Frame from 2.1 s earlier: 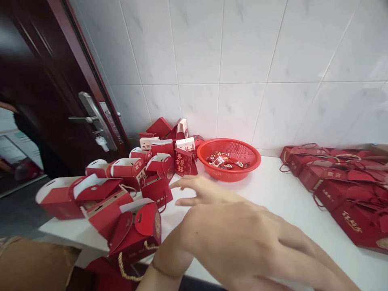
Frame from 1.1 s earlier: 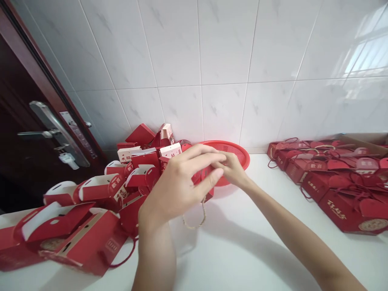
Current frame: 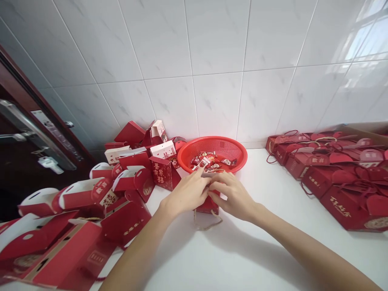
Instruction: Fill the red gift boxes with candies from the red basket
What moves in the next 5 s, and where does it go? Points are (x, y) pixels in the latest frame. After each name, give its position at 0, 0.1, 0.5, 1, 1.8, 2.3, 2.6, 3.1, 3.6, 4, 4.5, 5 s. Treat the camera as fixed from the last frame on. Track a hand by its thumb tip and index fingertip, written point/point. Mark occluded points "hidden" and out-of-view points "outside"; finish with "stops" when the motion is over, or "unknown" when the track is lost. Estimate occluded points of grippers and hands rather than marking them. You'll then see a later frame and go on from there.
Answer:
red gift box with tan rope handles: (207, 202) (205, 204) (205, 207) (211, 204) (213, 209) (213, 212) (213, 210) (213, 209) (211, 206) stops
left hand: (207, 185)/(214, 187) (201, 189)/(213, 189) (198, 194)/(206, 195) (197, 192)/(216, 187) unknown
right hand: (211, 190)/(210, 195) (209, 194)/(208, 196) (203, 202)/(207, 200) (225, 193)/(224, 194) (234, 199)/(230, 194) (227, 192)/(225, 197) (223, 208)/(215, 197) (232, 219)/(228, 206) (230, 217)/(223, 202) (230, 215)/(226, 196) (219, 153)/(218, 157) (217, 154)/(216, 155)

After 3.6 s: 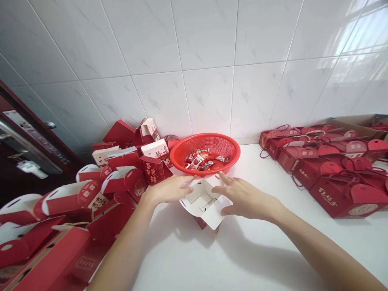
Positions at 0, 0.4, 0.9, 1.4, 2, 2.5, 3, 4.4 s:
left hand: (194, 189)/(197, 180) (193, 186)/(195, 177) (205, 165)/(208, 162) (201, 175)/(204, 169) (208, 151)/(210, 145) (206, 140)/(211, 143) unknown
right hand: (223, 213)/(216, 199) (223, 211)/(219, 192) (211, 150)/(210, 154) (210, 151)/(209, 153) (210, 151)/(211, 146) (212, 149)/(215, 145) stops

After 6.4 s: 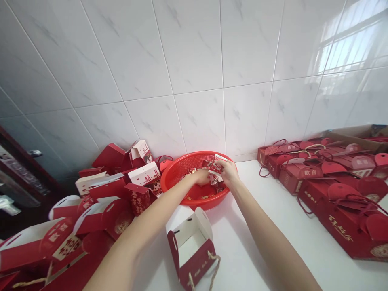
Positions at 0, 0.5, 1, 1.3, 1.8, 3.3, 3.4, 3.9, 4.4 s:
red gift box with tan rope handles: (192, 247) (192, 247) (192, 247) (192, 247) (192, 247) (189, 258) (189, 259) (187, 271) (187, 271)
bunch of red and white candy packets: (217, 164) (217, 164) (216, 164) (218, 164) (218, 165) (174, 211) (175, 214) (152, 246) (158, 234)
small red wrapped candies: hidden hidden (203, 194) (197, 195) (188, 176) (184, 258) (182, 271) stops
left hand: (208, 181)/(213, 183) (206, 189)/(210, 190) (203, 197)/(205, 193) (197, 202)/(199, 198) (196, 178)/(190, 178) (189, 230)/(190, 227) (187, 230)/(180, 237) (167, 251)/(171, 237) (170, 255)/(176, 233)
right hand: (215, 162)/(219, 163) (214, 161)/(218, 162) (214, 161)/(219, 162) (214, 161)/(219, 162) (212, 163)/(218, 162) (186, 196)/(191, 183) (187, 199)/(191, 185) (173, 226)/(170, 215) (169, 242)/(160, 236)

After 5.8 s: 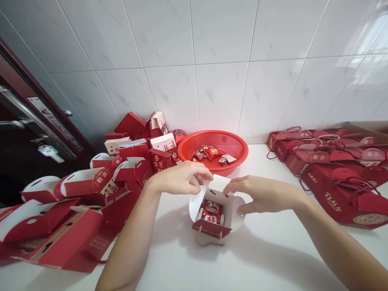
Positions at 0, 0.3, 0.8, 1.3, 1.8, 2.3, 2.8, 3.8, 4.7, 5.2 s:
red gift box with tan rope handles: (213, 213) (221, 205) (220, 200) (221, 203) (224, 204) (225, 205) (220, 204) (221, 208) (234, 191) (242, 185)
left hand: (197, 189)/(212, 184) (208, 181)/(218, 180) (211, 182)/(214, 178) (209, 194)/(221, 180) (217, 192)/(222, 183) (222, 196)/(221, 193) (215, 192)/(211, 181) (218, 191)/(214, 182) (240, 155)/(240, 141) (241, 176)/(232, 159)
right hand: (240, 211)/(226, 202) (245, 212)/(234, 189) (236, 204)/(233, 181) (232, 215)/(226, 189) (234, 203)/(232, 181) (237, 188)/(231, 181) (233, 198)/(227, 191) (251, 175)/(246, 169) (224, 165)/(223, 157) (237, 156)/(234, 153)

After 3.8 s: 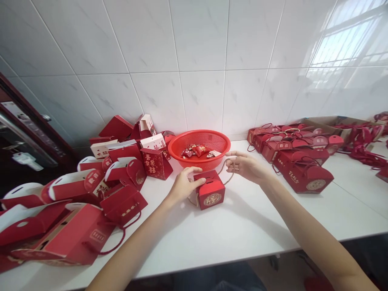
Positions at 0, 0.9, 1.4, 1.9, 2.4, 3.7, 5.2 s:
red gift box with tan rope handles: (209, 189) (216, 174) (223, 170) (223, 175) (246, 165) (333, 170) hidden
left hand: (206, 178)/(202, 172) (219, 142)/(220, 134) (223, 163)/(216, 151) (220, 171)/(217, 170) (225, 169)/(222, 155) (219, 175)/(218, 169) (110, 185)/(117, 185)
right hand: (230, 160)/(227, 156) (209, 155)/(208, 149) (219, 147)/(216, 144) (218, 158)/(214, 155) (257, 135)/(250, 136) (327, 146)/(329, 145) (200, 197)/(192, 196)

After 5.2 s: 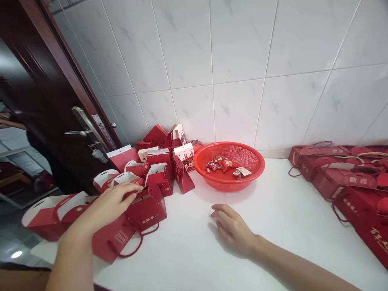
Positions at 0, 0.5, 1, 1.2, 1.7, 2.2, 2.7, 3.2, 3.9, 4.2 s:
red gift box with red cord handles: (145, 208) (191, 218) (227, 215) (225, 211) (222, 212) (222, 217) (227, 210) (222, 229) stops
left hand: (139, 191)/(146, 190) (187, 209)/(194, 207) (222, 202)/(225, 201) (218, 196)/(219, 195) (207, 192)/(212, 193) (212, 229)/(212, 209) (220, 215)/(224, 195) (219, 174)/(219, 167) (215, 171)/(219, 158) (214, 165)/(216, 158)
right hand: (221, 224)/(211, 221) (219, 218)/(211, 206) (225, 208)/(226, 214) (225, 215)/(237, 223) (232, 224)/(231, 200) (228, 229)/(231, 204) (239, 190)/(241, 189) (241, 179)/(241, 183) (245, 193)/(241, 197) (244, 196)/(240, 199)

